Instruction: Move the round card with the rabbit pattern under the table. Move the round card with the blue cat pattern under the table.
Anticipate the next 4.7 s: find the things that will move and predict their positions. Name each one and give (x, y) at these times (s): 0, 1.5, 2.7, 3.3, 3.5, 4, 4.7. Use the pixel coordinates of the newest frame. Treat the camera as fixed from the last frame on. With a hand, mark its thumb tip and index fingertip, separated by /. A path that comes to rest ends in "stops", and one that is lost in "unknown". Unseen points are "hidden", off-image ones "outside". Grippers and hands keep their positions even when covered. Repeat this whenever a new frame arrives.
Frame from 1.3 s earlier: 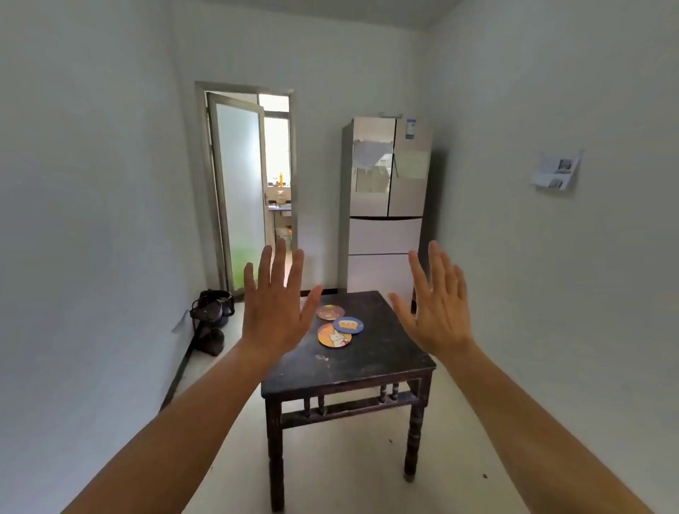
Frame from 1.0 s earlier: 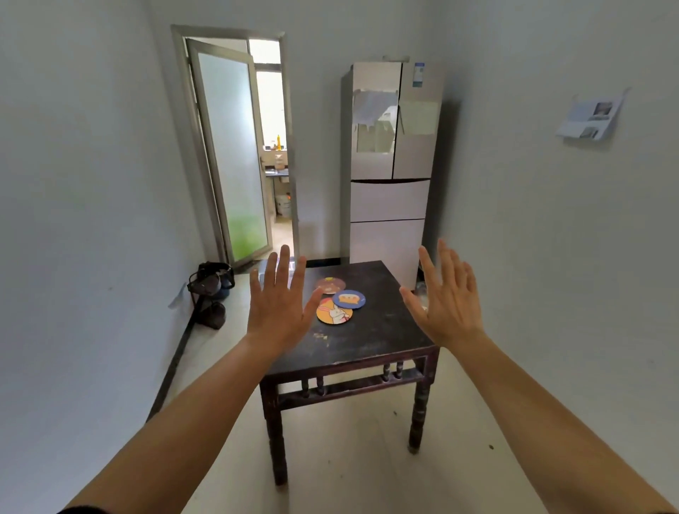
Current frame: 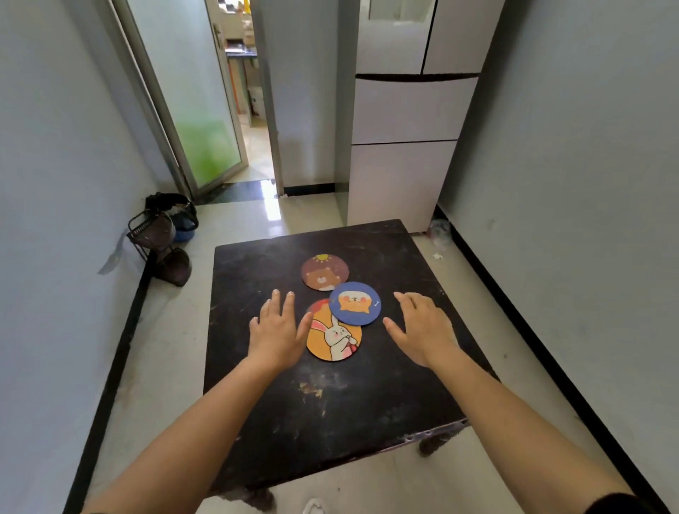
round yellow rabbit card: (333, 332) (333, 330) (356, 402) stops
left hand: (309, 311)/(287, 290) (305, 331)/(304, 332) (332, 399)/(318, 394) (357, 259)/(339, 235) (393, 252)/(371, 228) (496, 253)/(466, 235) (448, 220)/(419, 217)
right hand: (385, 317)/(399, 291) (361, 332)/(363, 329) (391, 391)/(386, 373) (430, 265)/(446, 237) (458, 263)/(477, 234) (555, 248)/(567, 219) (481, 199)/(477, 173)

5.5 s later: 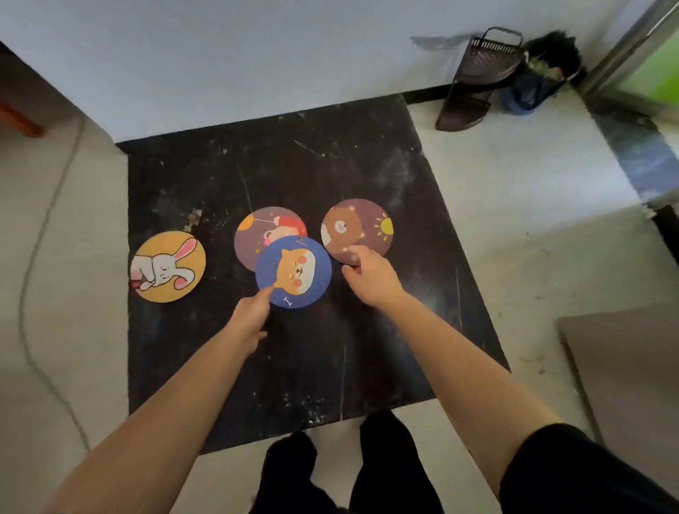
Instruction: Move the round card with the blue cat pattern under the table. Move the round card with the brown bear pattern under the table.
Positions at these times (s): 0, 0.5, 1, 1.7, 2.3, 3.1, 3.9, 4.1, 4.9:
round blue cat card: (294, 271) (291, 276) (291, 310) (306, 381) (306, 380) (308, 375) stops
left hand: (277, 285)/(269, 297) (273, 300)/(270, 301) (244, 320)/(240, 313) (269, 416)/(265, 390) (276, 426)/(276, 391) (188, 266)/(137, 193) (619, 203)/(550, 152) (631, 157)/(573, 111) (393, 192)/(356, 203)
right hand: (345, 269)/(351, 250) (326, 296)/(326, 270) (330, 300)/(329, 289) (349, 405)/(354, 369) (347, 416)/(344, 375) (375, 270)/(431, 196) outside outside (431, 96)/(413, 59)

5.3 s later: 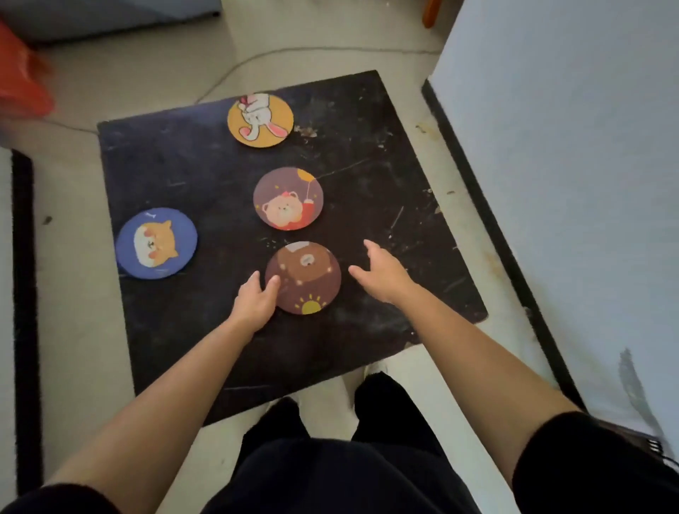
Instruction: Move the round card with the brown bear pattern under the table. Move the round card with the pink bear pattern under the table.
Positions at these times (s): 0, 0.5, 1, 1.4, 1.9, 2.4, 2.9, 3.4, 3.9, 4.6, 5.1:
round brown bear card: (303, 278) (308, 286) (324, 297) (320, 314) (316, 334) (322, 335) stops
left hand: (277, 275)/(254, 272) (281, 299)/(260, 297) (303, 323)/(289, 324) (281, 328)/(285, 317) (282, 342)/(270, 334) (286, 349)/(278, 336) (270, 237)/(238, 199) (369, 218)/(333, 173) (534, 183)/(493, 148) (458, 59)/(415, 45) (360, 128)/(324, 147)
right hand: (351, 267)/(368, 240) (325, 278)/(328, 272) (332, 330)/(336, 338) (341, 307)/(349, 290) (349, 324)/(352, 306) (358, 330)/(353, 313) (378, 223)/(400, 185) (457, 215)/(495, 166) (590, 163)/(609, 114) (490, 47)/(486, 1) (359, 71)/(328, 48)

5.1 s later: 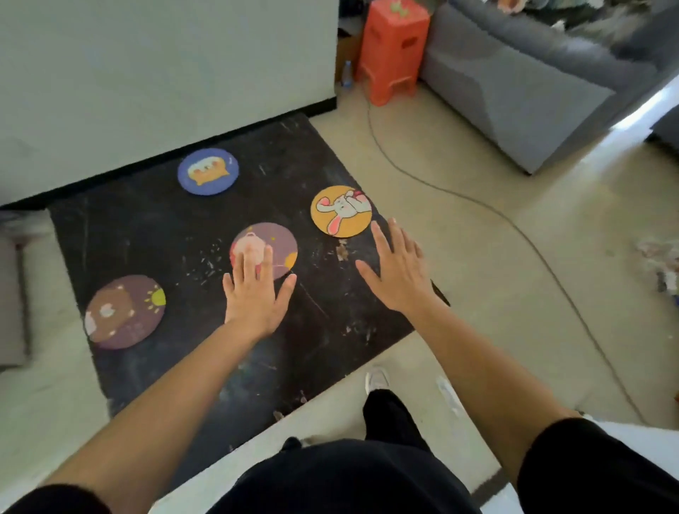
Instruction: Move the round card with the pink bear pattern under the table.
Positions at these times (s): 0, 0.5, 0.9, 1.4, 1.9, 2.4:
round pink bear card: (265, 249) (265, 249) (262, 254) (283, 311) (296, 348) (297, 355)
left hand: (290, 277)/(266, 250) (250, 260)/(224, 257) (232, 255)/(220, 256) (263, 340)/(261, 342) (282, 382)/(283, 400) (276, 384)/(278, 404)
right hand: (358, 260)/(376, 226) (303, 245)/(307, 238) (289, 253)/(294, 251) (305, 289)/(304, 277) (321, 330)/(310, 315) (324, 341)/(315, 322)

